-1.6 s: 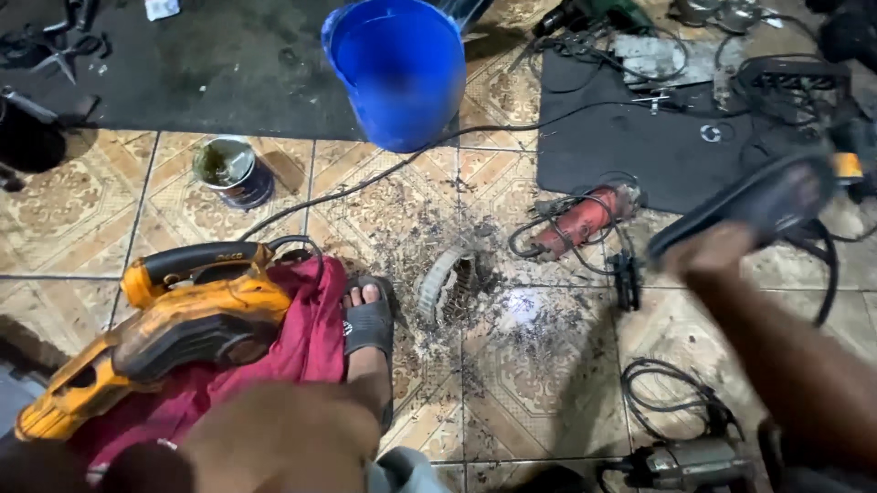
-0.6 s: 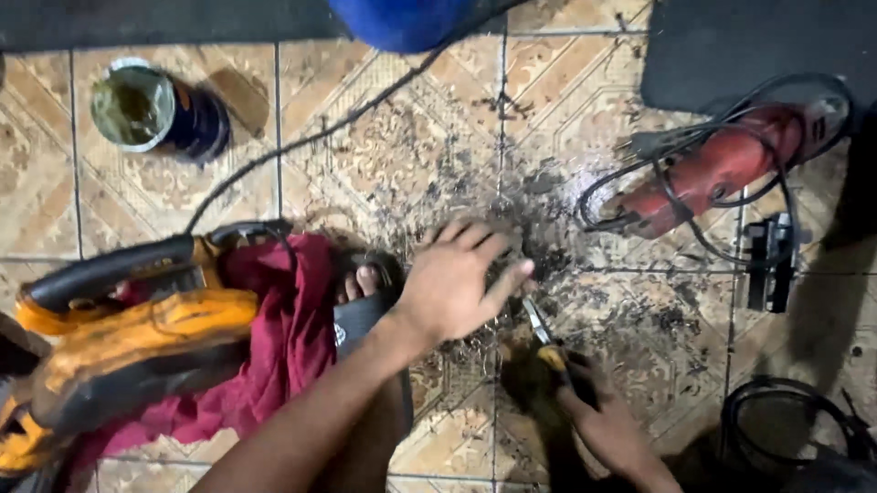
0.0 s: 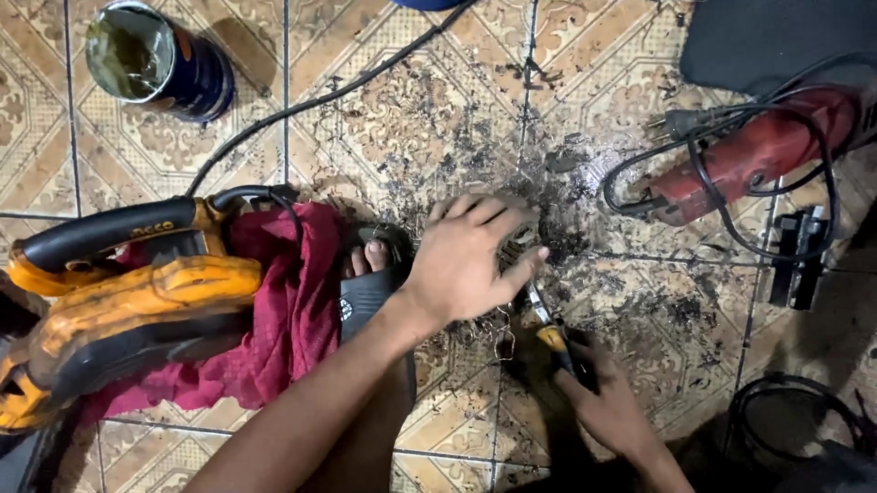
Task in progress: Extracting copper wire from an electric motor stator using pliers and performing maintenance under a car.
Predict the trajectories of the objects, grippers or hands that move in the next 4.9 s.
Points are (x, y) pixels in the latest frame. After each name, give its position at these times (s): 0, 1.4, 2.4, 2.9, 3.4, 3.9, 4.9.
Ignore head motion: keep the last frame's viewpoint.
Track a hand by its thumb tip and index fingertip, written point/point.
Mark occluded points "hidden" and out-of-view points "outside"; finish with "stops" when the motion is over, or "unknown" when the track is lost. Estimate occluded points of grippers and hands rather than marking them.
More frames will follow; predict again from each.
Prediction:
yellow and black pliers: (551, 336) (549, 345) (573, 319) (574, 318) (569, 315) (559, 313) (551, 328)
left hand: (542, 258)/(531, 218) (534, 272)/(533, 235) (514, 265)/(509, 233) (517, 267)/(507, 229) (520, 265)/(510, 229) (516, 262)/(506, 228) (506, 257)/(489, 212)
right hand: (562, 378)/(569, 344) (554, 378)/(557, 361) (568, 348)/(577, 318) (565, 344)/(580, 333) (564, 337)/(579, 329) (548, 346)/(558, 329) (591, 294)/(603, 310)

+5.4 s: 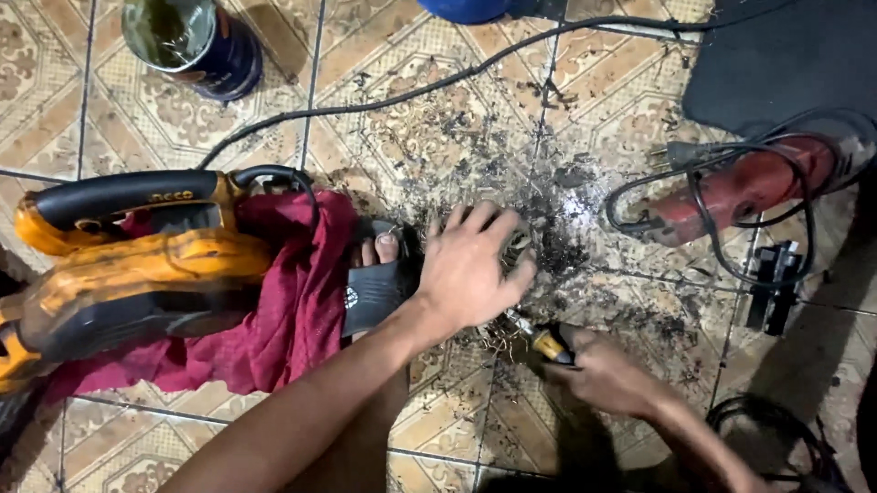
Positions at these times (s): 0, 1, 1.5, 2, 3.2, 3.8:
grey motor stator with copper windings: (502, 267) (506, 267) (507, 267) (510, 270) (515, 275) (518, 278)
yellow and black pliers: (545, 342) (572, 320) (576, 318) (579, 323) (598, 325) (613, 357)
left hand: (524, 261)/(515, 232) (527, 264)/(522, 237) (531, 267)/(523, 239) (531, 270)/(525, 232) (536, 276)/(526, 229) (541, 270)/(529, 224)
right hand: (552, 371)/(538, 364) (554, 326)/(574, 322) (599, 335)/(611, 299) (635, 348)/(597, 341) (609, 351)/(610, 316) (627, 390)/(616, 385)

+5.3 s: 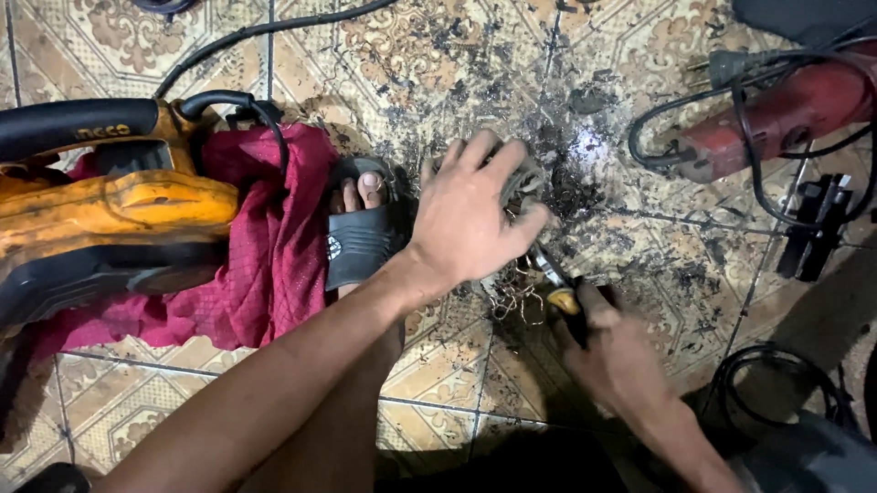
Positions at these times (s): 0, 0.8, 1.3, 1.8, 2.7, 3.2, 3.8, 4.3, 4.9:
yellow and black pliers: (562, 296) (551, 264) (538, 263) (535, 263) (563, 274) (548, 270) (550, 279) (541, 265) (565, 245)
right hand: (570, 327)/(580, 295) (574, 287)/(558, 279) (530, 271)/(526, 265) (542, 278)/(545, 265) (550, 290)/(545, 293) (570, 299)/(562, 271) (563, 278)/(542, 292) (527, 296)/(540, 301) (595, 261)/(599, 216)

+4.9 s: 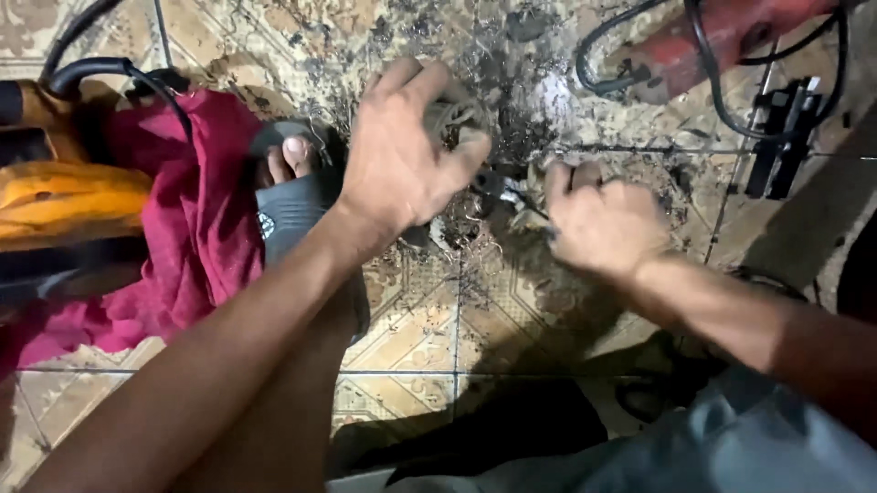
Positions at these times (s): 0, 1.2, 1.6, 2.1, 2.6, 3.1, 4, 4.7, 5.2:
grey motor stator with copper windings: (449, 167) (444, 163) (455, 160) (453, 168) (464, 167) (464, 166) (467, 174) (455, 186) (455, 183)
yellow and black pliers: (534, 200) (538, 238) (533, 219) (484, 216) (483, 226) (519, 242) (493, 217) (577, 224) (540, 242)
left hand: (483, 146)/(461, 113) (481, 142)/(463, 108) (489, 140)/(473, 105) (492, 131)/(491, 83) (497, 143)/(469, 124) (482, 162)/(480, 115) (499, 191)/(490, 135) (459, 179)/(467, 129) (484, 151)/(481, 127)
right hand: (568, 214)/(569, 164) (553, 249)/(559, 202) (537, 238)/(520, 245) (506, 248)/(509, 212) (516, 240)/(506, 197) (535, 277)/(521, 255) (536, 243)/(541, 219) (581, 255)/(575, 251) (552, 275)/(556, 237)

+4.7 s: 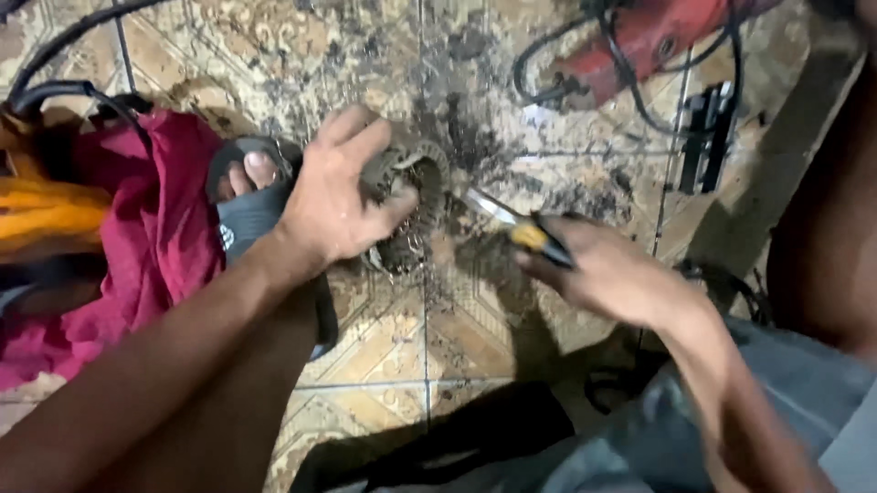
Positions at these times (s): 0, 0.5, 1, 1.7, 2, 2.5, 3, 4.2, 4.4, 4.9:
grey motor stator with copper windings: (404, 203) (406, 200) (413, 211) (416, 190) (426, 194) (406, 197) (408, 193) (388, 175) (385, 196) (387, 174)
yellow and black pliers: (528, 234) (494, 252) (461, 252) (466, 240) (463, 268) (533, 249) (483, 282) (540, 240) (509, 286) (479, 258)
left hand: (407, 196)/(412, 150) (430, 169)/(426, 148) (440, 172)/(430, 132) (434, 190)/(437, 159) (439, 185)/(426, 139) (430, 174)/(392, 173) (412, 164)/(385, 143) (400, 139)/(376, 80) (384, 182)/(394, 129) (388, 145)/(395, 115)
right hand: (533, 262)/(529, 259) (506, 283)/(508, 247) (489, 272)/(474, 236) (458, 256)/(458, 269) (470, 257)/(470, 273) (517, 275)/(524, 249) (488, 306)/(500, 275) (536, 255)/(578, 304) (528, 292)/(514, 294) (482, 267)/(482, 269)

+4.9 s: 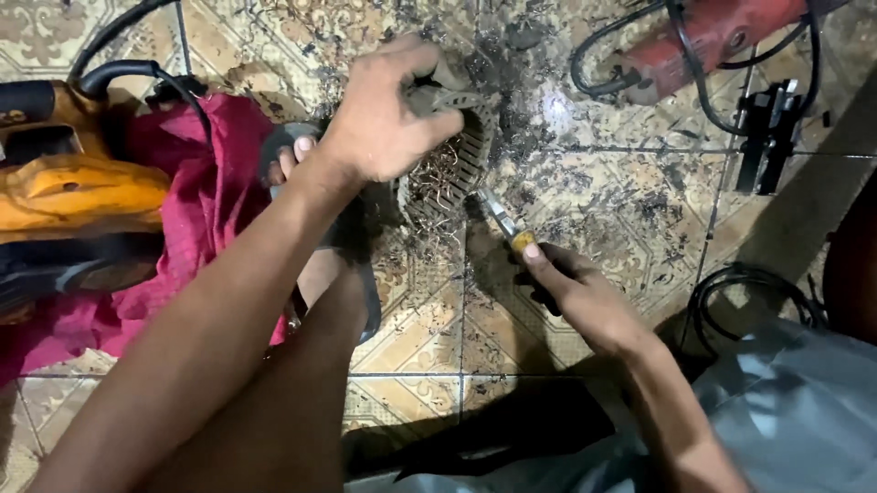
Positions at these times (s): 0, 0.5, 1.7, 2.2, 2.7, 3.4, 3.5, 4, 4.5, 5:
grey motor stator with copper windings: (441, 153) (443, 148) (461, 185) (452, 188) (456, 187) (462, 196) (460, 198) (459, 187) (465, 183) (451, 191)
yellow and black pliers: (523, 244) (519, 238) (504, 238) (508, 226) (496, 239) (505, 223) (507, 225) (515, 213) (527, 189) (509, 201)
left hand: (445, 123)/(453, 95) (452, 120)/(450, 95) (462, 211)/(467, 177) (451, 214)/(468, 189) (450, 217)/(462, 178) (450, 228)/(467, 195) (447, 227)/(467, 195) (446, 188)/(507, 168) (532, 189)/(518, 161) (525, 203)/(515, 161)
right hand: (529, 252)/(524, 256) (533, 227)/(504, 266) (519, 235)/(501, 264) (504, 191)/(508, 244) (503, 252)/(477, 264) (518, 209)/(484, 240) (525, 219)/(511, 250) (541, 210)/(536, 212) (548, 213)/(557, 180) (538, 224)/(579, 152)

